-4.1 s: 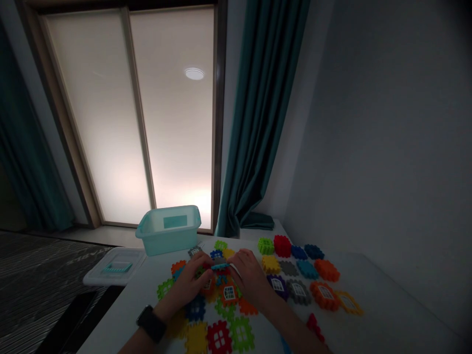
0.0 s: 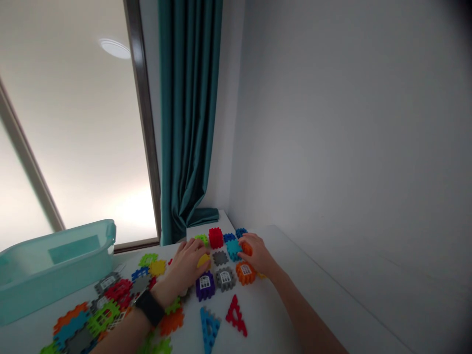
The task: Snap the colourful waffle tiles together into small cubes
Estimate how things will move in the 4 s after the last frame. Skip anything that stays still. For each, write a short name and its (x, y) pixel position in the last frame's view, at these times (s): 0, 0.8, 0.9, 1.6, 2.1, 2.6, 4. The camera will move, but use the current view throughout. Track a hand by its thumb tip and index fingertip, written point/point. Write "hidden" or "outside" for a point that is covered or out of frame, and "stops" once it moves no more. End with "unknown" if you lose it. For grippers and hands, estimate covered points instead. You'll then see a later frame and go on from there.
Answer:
left hand: (207, 260)/(210, 258) (228, 255)/(228, 246) (229, 256)/(228, 247) (229, 258)/(229, 250) (230, 258)/(229, 249) (223, 256)/(223, 249) (117, 318)/(128, 311)
right hand: (240, 254)/(239, 247) (246, 249)/(243, 242) (249, 247)/(246, 240) (250, 246)/(246, 240) (250, 247)/(246, 240) (242, 250)/(237, 244) (170, 308)/(158, 306)

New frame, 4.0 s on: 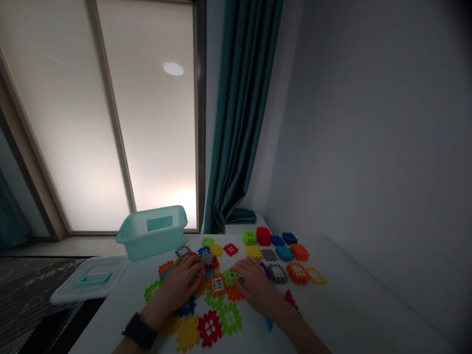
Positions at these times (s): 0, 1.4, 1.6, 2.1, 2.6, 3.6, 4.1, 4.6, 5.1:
yellow square waffle tile: (216, 250) (217, 256) (218, 269) (218, 273) (217, 272) (216, 269) (224, 283) (216, 271) (216, 271)
left hand: (201, 277)/(206, 275) (199, 274)/(205, 259) (203, 275)/(209, 260) (209, 276)/(210, 279) (209, 286)/(211, 264) (210, 282)/(209, 262) (215, 296)/(219, 271) (210, 282)/(211, 263) (209, 283)/(211, 264)
right hand: (237, 282)/(228, 277) (220, 265)/(220, 249) (223, 281)/(220, 263) (227, 278)/(221, 271) (225, 277)/(223, 259) (227, 277)/(225, 258) (227, 274)/(222, 264) (228, 282)/(220, 269) (228, 282)/(219, 271)

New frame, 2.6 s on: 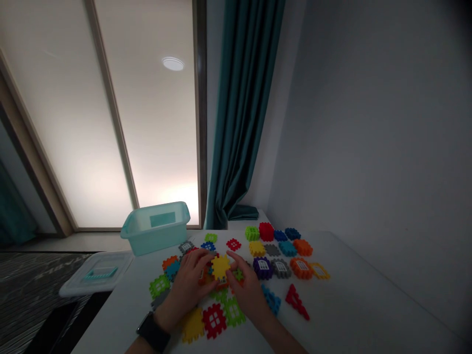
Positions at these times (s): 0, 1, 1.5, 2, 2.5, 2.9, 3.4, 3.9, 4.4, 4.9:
yellow square waffle tile: (221, 266) (219, 263) (228, 278) (219, 266) (219, 266) (219, 265) (219, 266) (219, 265) (222, 272) (221, 272)
left hand: (212, 280)/(214, 259) (213, 276)/(213, 257) (219, 290)/(223, 266) (213, 276)/(214, 257) (213, 277)/(214, 259) (212, 277)/(214, 259) (211, 277)/(214, 259) (214, 278)/(215, 261) (215, 270)/(211, 283) (215, 270)/(214, 282)
right hand: (228, 271)/(226, 254) (230, 272)/(228, 253) (230, 268)/(225, 258) (231, 276)/(223, 263) (231, 276)/(222, 266) (231, 274)/(223, 269) (231, 274)/(224, 270) (230, 274)/(224, 269) (230, 265)/(227, 266) (231, 273)/(226, 279)

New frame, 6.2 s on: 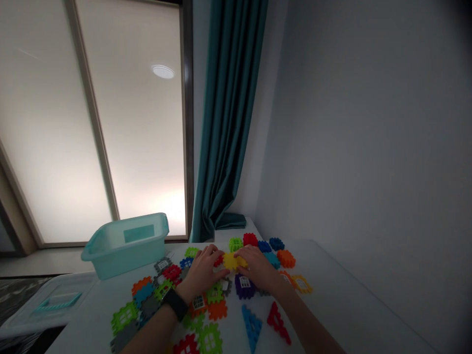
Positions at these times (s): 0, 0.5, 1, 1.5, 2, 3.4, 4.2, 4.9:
left hand: (226, 273)/(225, 258) (234, 268)/(233, 256) (236, 269)/(234, 259) (235, 269)/(232, 257) (223, 264)/(223, 258) (158, 284)/(161, 282) (156, 281)/(156, 280) (158, 281)/(159, 279)
right hand: (240, 269)/(233, 260) (248, 264)/(241, 260) (249, 266)/(243, 262) (250, 267)/(242, 259) (243, 266)/(236, 259) (200, 347)/(187, 322) (201, 342)/(187, 322) (198, 338)/(187, 319)

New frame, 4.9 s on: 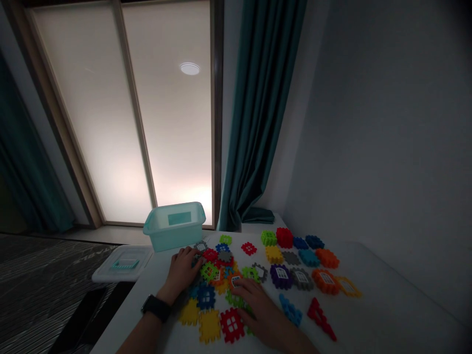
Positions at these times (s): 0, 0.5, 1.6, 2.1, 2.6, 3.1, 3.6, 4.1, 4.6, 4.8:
red square waffle tile: (210, 255) (210, 257) (213, 255) (217, 257) (222, 259) (221, 261) (220, 261) (221, 258) stops
left hand: (200, 260)/(200, 258) (206, 266)/(208, 256) (209, 262)/(212, 248) (214, 263)/(214, 263) (218, 266)/(221, 260) (214, 271)/(216, 255) (217, 270)/(216, 255) (216, 269)/(215, 251) (215, 268)/(215, 251) (213, 261)/(214, 259)
right hand: (240, 312)/(229, 295) (240, 313)/(229, 297) (242, 316)/(230, 298) (232, 271)/(223, 248) (231, 267)/(224, 253) (232, 269)/(224, 255) (232, 268)/(224, 253) (232, 266)/(226, 250) (229, 264)/(223, 258) (228, 259)/(223, 260)

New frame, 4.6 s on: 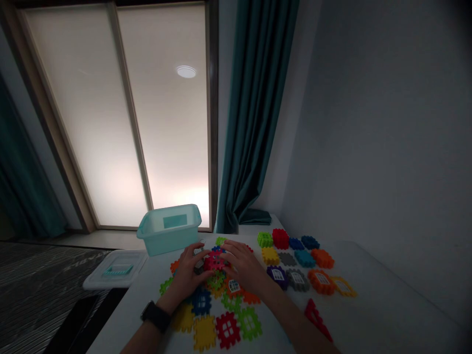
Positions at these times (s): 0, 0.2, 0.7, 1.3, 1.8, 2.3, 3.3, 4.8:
red square waffle tile: (215, 262) (214, 260) (216, 263) (213, 261) (215, 261) (223, 256) (278, 229) (281, 233)
left hand: (211, 271)/(211, 253) (209, 264)/(210, 261) (210, 260)/(210, 274) (211, 266)/(209, 262) (214, 271)/(209, 256) (223, 267)/(219, 253) (249, 262)/(250, 255) (247, 264)/(251, 256)
right hand: (225, 266)/(219, 260) (224, 261)/(219, 262) (225, 254)/(226, 261) (223, 264)/(219, 264) (225, 269)/(220, 262) (232, 265)/(228, 258) (282, 233)/(277, 228) (287, 237)/(282, 230)

